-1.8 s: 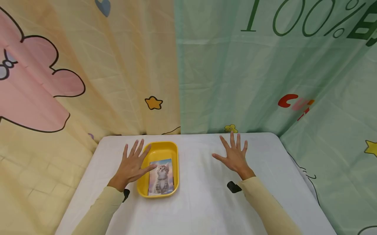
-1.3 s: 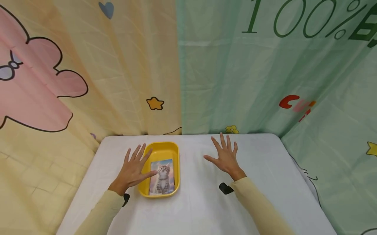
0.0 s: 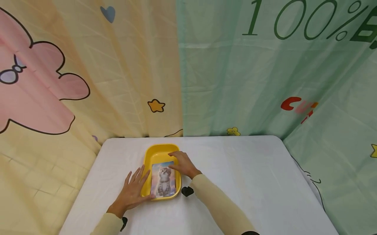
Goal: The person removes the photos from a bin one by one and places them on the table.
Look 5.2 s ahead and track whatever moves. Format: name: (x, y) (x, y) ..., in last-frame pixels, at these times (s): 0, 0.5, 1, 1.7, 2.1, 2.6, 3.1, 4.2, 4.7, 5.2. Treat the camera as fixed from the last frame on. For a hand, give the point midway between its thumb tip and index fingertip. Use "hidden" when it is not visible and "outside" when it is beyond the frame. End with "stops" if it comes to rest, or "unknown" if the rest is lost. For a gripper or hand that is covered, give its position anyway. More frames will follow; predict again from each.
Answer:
photo of a tabby kitten against a pastel sky: (163, 180) (163, 180) (163, 180) (161, 180) (161, 180) (161, 180) (160, 178) (164, 174) (190, 157) (195, 162)
right hand: (167, 161) (162, 163) (156, 163) (158, 166) (157, 166) (156, 166) (157, 163) (168, 160) (195, 146) (198, 152)

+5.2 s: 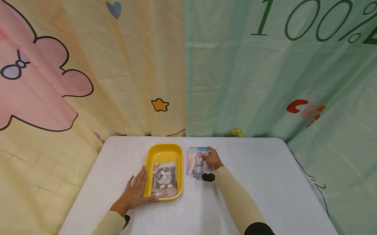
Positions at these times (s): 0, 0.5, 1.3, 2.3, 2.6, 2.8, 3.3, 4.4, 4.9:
pinkish photo of a grey and white cat: (164, 180) (164, 180) (164, 180) (163, 181) (163, 181) (163, 181) (162, 182) (166, 177) (188, 163)
right hand: (201, 153) (200, 153) (175, 158) (160, 168) (161, 169) (160, 170) (158, 168) (170, 168) (193, 155)

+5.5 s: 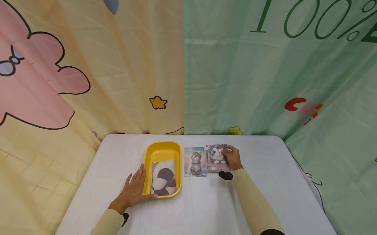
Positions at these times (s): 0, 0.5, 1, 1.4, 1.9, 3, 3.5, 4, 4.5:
photo of a panda: (164, 178) (164, 178) (164, 178) (164, 178) (162, 179) (162, 176) (162, 177) (171, 166) (211, 156)
right hand: (221, 150) (223, 151) (187, 153) (165, 160) (159, 160) (159, 161) (160, 168) (175, 155) (215, 147)

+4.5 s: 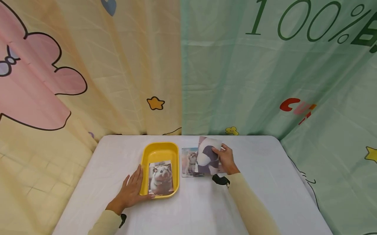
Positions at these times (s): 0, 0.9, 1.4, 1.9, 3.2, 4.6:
photo of a panda: (208, 156) (237, 161) stops
right hand: (212, 147) (244, 152) (224, 146) (177, 157) (155, 169) (155, 167)

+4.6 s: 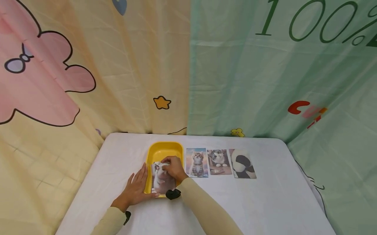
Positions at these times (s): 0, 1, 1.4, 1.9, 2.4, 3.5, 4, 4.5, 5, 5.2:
photo of a chubby white hamster: (163, 178) (191, 174) (202, 192) (198, 201) stops
right hand: (160, 166) (192, 157) (201, 173) (196, 182) (190, 172) (160, 165) stops

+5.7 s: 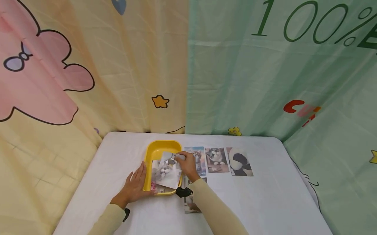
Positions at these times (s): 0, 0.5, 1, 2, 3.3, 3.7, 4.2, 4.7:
pale photo of a white cat with a hat: (168, 170) (194, 169) (223, 184) (223, 194) stops
pale photo of a grey cat with pink flowers: (158, 187) (158, 187) (158, 187) (158, 187) (158, 187) (162, 174) stops
right hand: (173, 156) (198, 153) (224, 170) (223, 177) (161, 162) (158, 161) (160, 163) (160, 158)

